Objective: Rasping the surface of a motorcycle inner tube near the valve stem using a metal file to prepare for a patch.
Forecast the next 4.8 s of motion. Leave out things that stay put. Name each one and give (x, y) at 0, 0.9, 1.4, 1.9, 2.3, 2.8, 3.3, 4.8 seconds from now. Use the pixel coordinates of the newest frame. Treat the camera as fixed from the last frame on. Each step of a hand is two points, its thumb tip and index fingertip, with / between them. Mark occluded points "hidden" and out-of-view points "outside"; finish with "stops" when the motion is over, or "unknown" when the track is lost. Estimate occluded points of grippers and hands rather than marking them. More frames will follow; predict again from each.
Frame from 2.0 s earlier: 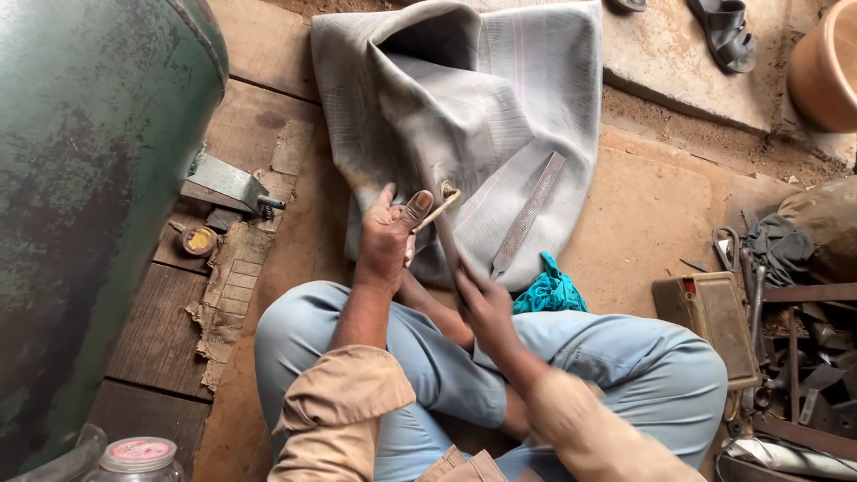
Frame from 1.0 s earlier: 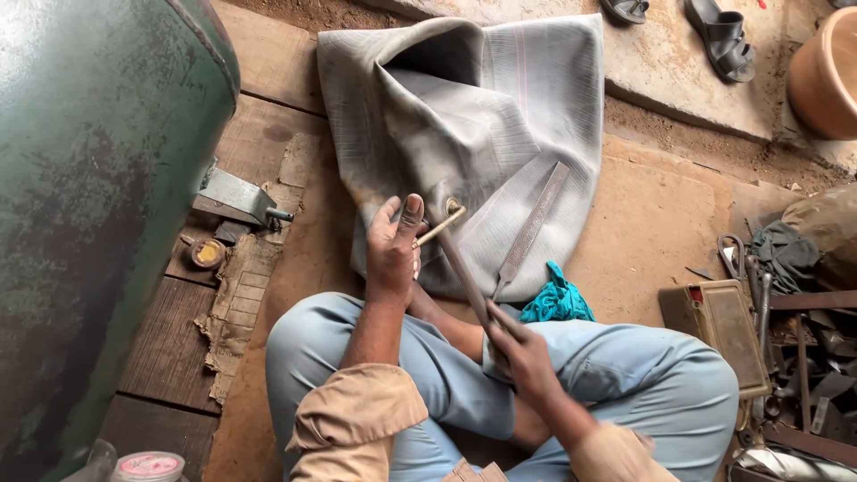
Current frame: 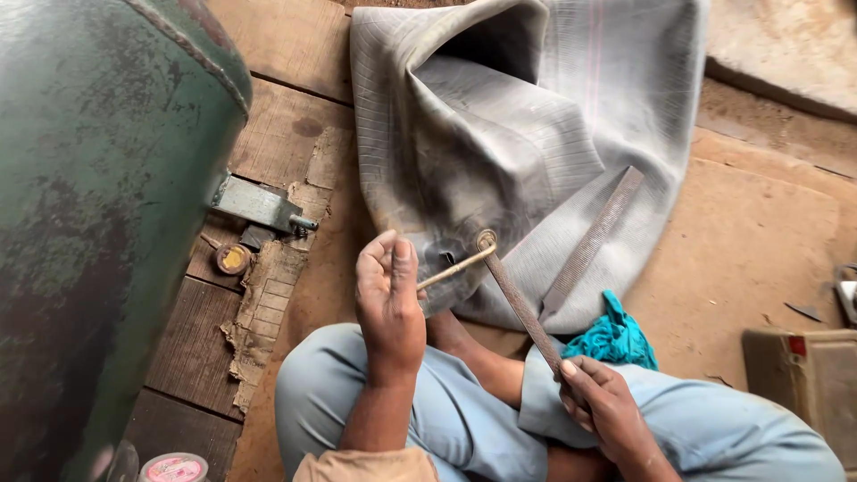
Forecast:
half-round metal rasp file: (522, 311) (524, 315) (481, 298) (471, 256) (414, 198) (425, 224) (449, 259) (469, 250)
grey rubber inner tube with brass valve stem: (516, 150) (518, 156) (484, 168) (480, 173) (486, 161) stops
left hand: (398, 248)/(398, 235) (377, 247)/(421, 243) (409, 252)/(418, 247) (398, 251)/(414, 244) (399, 251)/(415, 241) (401, 256)/(411, 240) (404, 257)/(409, 239) (387, 258)/(385, 233)
right hand: (571, 365)/(560, 382) (566, 371)/(557, 383) (523, 355)/(519, 366) (513, 314)/(519, 339) (468, 272)/(470, 294) (472, 292)/(472, 310) (490, 319)/(494, 341) (507, 313)/(503, 329)

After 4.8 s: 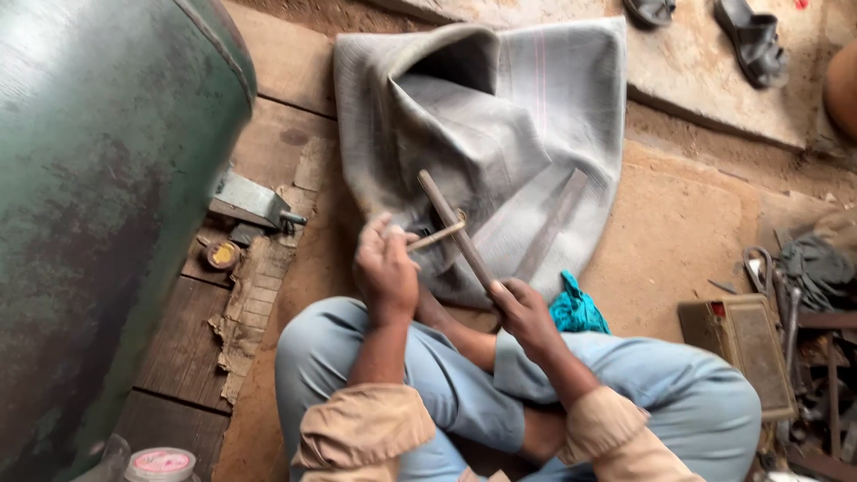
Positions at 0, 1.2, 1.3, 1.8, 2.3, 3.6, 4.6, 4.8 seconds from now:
half-round metal rasp file: (458, 233) (503, 270) (502, 269) (515, 275) (503, 271) (485, 262) (461, 198) (496, 285)
grey rubber inner tube with brass valve stem: (479, 153) (523, 166) (515, 164) (506, 160) (500, 157) (485, 164) (489, 163) (482, 159)
left hand: (395, 231)/(390, 215) (462, 290)/(465, 268) (453, 283)/(455, 266) (445, 285)/(456, 282) (436, 248)/(448, 245) (438, 273)/(441, 270) stops
right hand: (493, 284)/(489, 300) (533, 333)/(524, 336) (533, 331)/(523, 333) (560, 322)/(549, 337) (548, 318)/(540, 328) (526, 312)/(529, 331) (503, 267)/(498, 288) (537, 332)/(538, 355)

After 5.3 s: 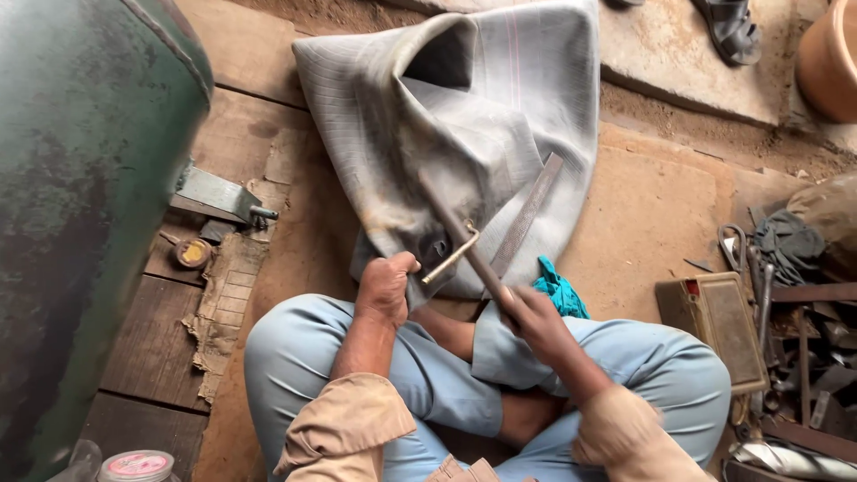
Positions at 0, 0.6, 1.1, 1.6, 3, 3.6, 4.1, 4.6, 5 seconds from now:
half-round metal rasp file: (463, 238) (465, 244) (451, 215) (434, 186) (482, 284) (482, 289) (480, 258) (717, 275) (508, 220)
left hand: (415, 262)/(421, 259) (413, 261)/(418, 259) (414, 262)/(418, 261) (415, 263)/(420, 262) (415, 261)/(421, 258) (416, 260)/(421, 255) (415, 259)/(420, 253) (416, 242)/(423, 232) (399, 237)/(413, 231)
right hand: (503, 293)/(506, 318) (502, 311)/(503, 316) (488, 281)/(488, 297) (473, 262)/(470, 277) (517, 325)/(520, 346) (515, 337)/(517, 361) (514, 322)/(520, 335) (666, 287)/(649, 296) (506, 285)/(508, 293)

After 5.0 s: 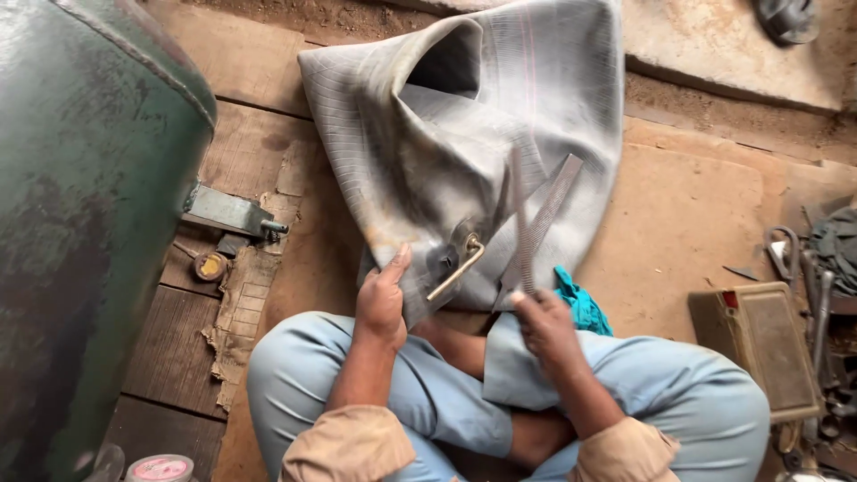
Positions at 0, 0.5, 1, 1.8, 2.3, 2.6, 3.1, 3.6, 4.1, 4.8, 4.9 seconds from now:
half-round metal rasp file: (521, 225) (573, 212) (557, 214) (512, 332) (475, 279) (472, 260) (429, 204) (462, 254) (461, 291) (462, 297) (447, 265)
grey rubber inner tube with brass valve stem: (473, 150) (474, 134) (478, 141) (489, 162) (488, 149) (479, 150) (474, 145) (474, 150) (465, 152) (455, 148) (456, 151)
left hand: (401, 248)/(418, 240) (415, 239)/(424, 233) (411, 241)/(424, 234) (410, 242)/(423, 231) (426, 259)/(430, 252) (421, 260)/(425, 252) (420, 257)/(423, 254) (418, 262)/(420, 260) (416, 265)/(419, 262) (420, 269)/(421, 269) (422, 271)/(423, 272)
right hand: (518, 294)/(521, 303) (544, 267)/(538, 293) (543, 278)/(531, 272) (526, 400)/(521, 380) (493, 343)/(493, 322) (497, 324)/(496, 291) (460, 278)/(461, 250) (497, 318)/(490, 323) (497, 353)/(491, 367) (489, 353)/(487, 377) (472, 328)/(469, 352)

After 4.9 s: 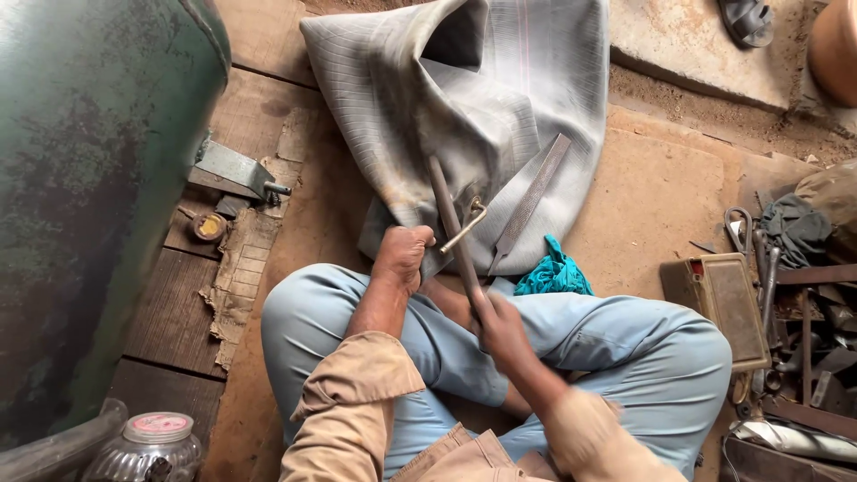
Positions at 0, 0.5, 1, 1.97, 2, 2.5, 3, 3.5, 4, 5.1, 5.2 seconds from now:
half-round metal rasp file: (454, 232) (463, 246) (462, 257) (465, 192) (471, 206) (458, 169) (451, 167) (517, 280) (581, 253) (560, 197) (556, 194)
grey rubber inner tube with brass valve stem: (466, 125) (469, 126) (471, 126) (479, 127) (479, 126) (480, 125) (483, 126) (496, 128) (511, 132) (503, 116) (504, 114)
left hand: (431, 238)/(432, 238) (431, 238)/(432, 238) (425, 235)/(425, 232) (428, 236)/(429, 232) (429, 236)/(430, 232) (430, 232)/(434, 227) (432, 234)/(435, 225) (429, 226)/(433, 218) (434, 211)/(440, 211) (419, 194)/(437, 192) (417, 192)/(438, 190)
right hand: (477, 290)/(474, 314) (485, 300)/(484, 320) (492, 306)/(488, 327) (490, 254)/(485, 272) (496, 269)/(493, 289) (489, 241)/(482, 262) (483, 232)/(480, 256) (546, 336)/(544, 358) (562, 259)/(547, 265) (534, 246)/(535, 274) (535, 245)/(535, 274)

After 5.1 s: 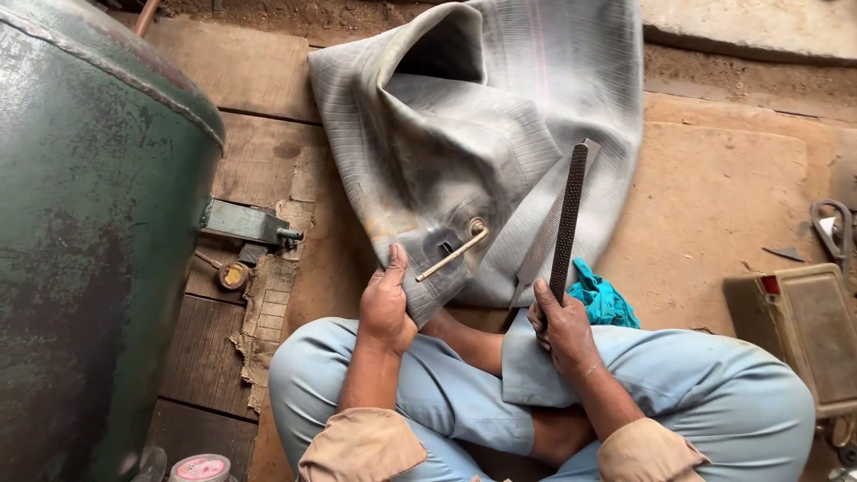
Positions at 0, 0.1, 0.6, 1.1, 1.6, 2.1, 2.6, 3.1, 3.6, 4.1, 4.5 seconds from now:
half-round metal rasp file: (568, 221) (563, 218) (542, 220) (549, 238) (568, 236) (589, 214) (542, 212) (567, 217) (571, 226) stops
grey rubber inner tube with brass valve stem: (482, 145) (482, 142) (487, 153) (487, 168) (484, 166) (478, 152) (473, 158) (485, 154) (498, 166) (501, 174) (492, 174)
left hand: (394, 245)/(417, 236) (391, 243)/(417, 234) (392, 247)/(416, 238) (413, 263)/(419, 253) (415, 271)/(353, 252) (414, 249)/(345, 221) (400, 258)/(388, 249) (488, 318)/(443, 270) (492, 308)/(423, 273) (486, 298)/(422, 266) (415, 308)/(405, 293)
right hand: (539, 280)/(543, 312) (540, 280)/(544, 312) (559, 285)/(536, 318) (554, 299)/(549, 320) (564, 294)/(558, 313) (563, 284)/(554, 305) (552, 273)/(545, 302) (563, 274)/(553, 301) (564, 281)/(555, 307) stops

